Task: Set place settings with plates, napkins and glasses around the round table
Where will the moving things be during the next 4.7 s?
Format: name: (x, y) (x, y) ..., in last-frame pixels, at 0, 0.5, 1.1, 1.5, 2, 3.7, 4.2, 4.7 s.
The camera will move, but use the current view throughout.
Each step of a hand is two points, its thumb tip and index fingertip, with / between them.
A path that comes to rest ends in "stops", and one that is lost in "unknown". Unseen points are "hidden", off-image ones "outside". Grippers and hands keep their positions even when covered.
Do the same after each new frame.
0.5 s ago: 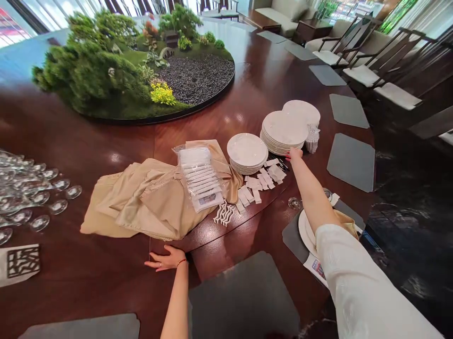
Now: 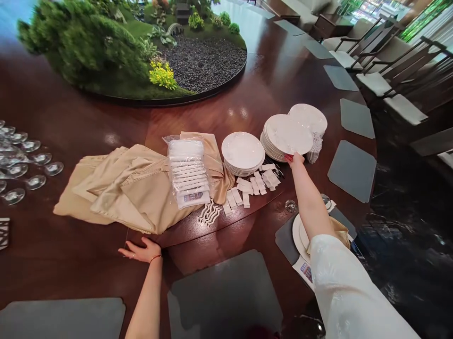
large white plate: (291, 135) (297, 154) (227, 306) (231, 299) (231, 296) (229, 303) stops
small white plate: (243, 150) (243, 150) (243, 150) (243, 150) (243, 150) (241, 199) (235, 308) (231, 303)
left hand: (145, 235)/(127, 238) (128, 267)/(113, 265) (191, 294)/(197, 282) (206, 307)/(204, 304) (205, 308)/(203, 307) (203, 314)/(201, 313) (205, 308)/(204, 303) (202, 297)/(196, 288)
right hand: (292, 151)/(292, 150) (305, 166)/(307, 160) (258, 289)/(258, 283) (259, 277)/(262, 283) (258, 275)/(259, 278) (248, 197)/(246, 197) (243, 266)/(252, 268) (238, 265)/(244, 267)

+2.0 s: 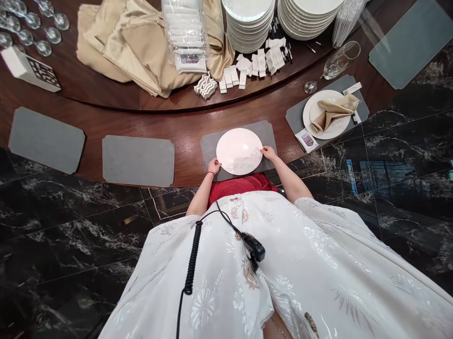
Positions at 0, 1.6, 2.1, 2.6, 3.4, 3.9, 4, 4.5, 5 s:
small white plate: (248, 7) (257, 43) (243, 145) (239, 151) stops
white chopstick rest: hidden hidden (242, 81) (242, 81) (242, 81) (241, 89) (247, 94) (264, 132) (264, 133)
left hand: (221, 164)/(219, 163) (219, 166)/(218, 166) (221, 165)/(220, 163) (218, 159)/(214, 156) (227, 162)/(209, 156) (226, 163)/(208, 157) (226, 163)/(208, 156) (220, 158)/(207, 155) (214, 162)/(216, 163)
right hand: (261, 150)/(261, 152) (264, 62)/(262, 70) (251, 134)/(257, 137) (247, 140)/(251, 139) (241, 112)/(243, 107) (242, 105)/(240, 100) (250, 105)/(247, 102) (269, 133)/(271, 134) (269, 136)/(270, 134)

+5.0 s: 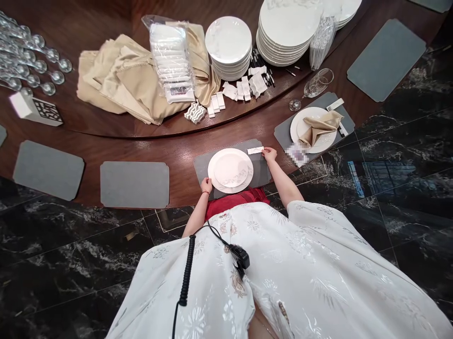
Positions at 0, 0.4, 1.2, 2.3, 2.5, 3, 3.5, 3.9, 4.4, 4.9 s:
black chopsticks: hidden hidden hidden (267, 82) (268, 85) (262, 126) (257, 166) stops
right hand: (262, 150)/(263, 148) (262, 150)/(263, 149) (266, 141)/(267, 141) (269, 89)/(270, 87) (268, 96)/(272, 93) unknown

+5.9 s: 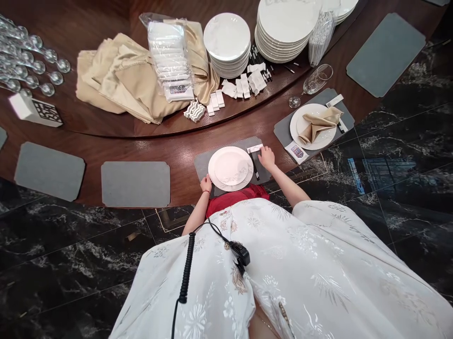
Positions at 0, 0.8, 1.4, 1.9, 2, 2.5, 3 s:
wet wipe packet: hidden hidden hidden (177, 94) (177, 95) (204, 164) (210, 186)
left hand: (207, 174)/(211, 181) (208, 174)/(211, 181) (209, 177)/(212, 185) (209, 178)/(213, 186) (209, 177)/(212, 183) (203, 167)/(203, 166) (208, 187)/(204, 181)
right hand: (259, 156)/(260, 150) (257, 174)/(259, 170) (213, 111)/(213, 109) (187, 97)/(187, 98) (184, 98)/(184, 98) (211, 180)/(210, 181) (234, 176)/(233, 177)

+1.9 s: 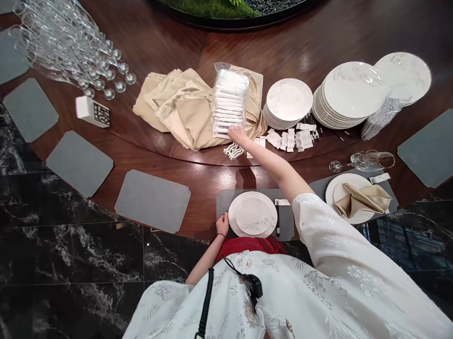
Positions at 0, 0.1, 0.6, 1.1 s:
wet wipe packet: (224, 129) (224, 131) (228, 202) (224, 220)
left hand: (226, 213)/(227, 222) (226, 212)/(227, 219) (226, 204)/(225, 201) (222, 222)/(219, 213)
right hand: (232, 134)/(231, 133) (230, 136)/(228, 134) (232, 224)/(230, 223) (256, 225)/(254, 224)

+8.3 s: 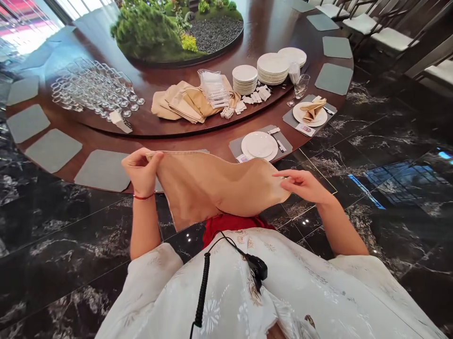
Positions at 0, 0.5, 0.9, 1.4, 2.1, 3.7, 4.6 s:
beige cloth napkin: (216, 186) (187, 144) (152, 132) (137, 137) (169, 124) (201, 150) (203, 150)
right hand: (277, 183)/(268, 179) (168, 153)/(165, 156) (133, 134)/(144, 141) (128, 128)/(147, 137) (181, 92)/(185, 90) (217, 168)/(219, 165) (224, 177)/(223, 177)

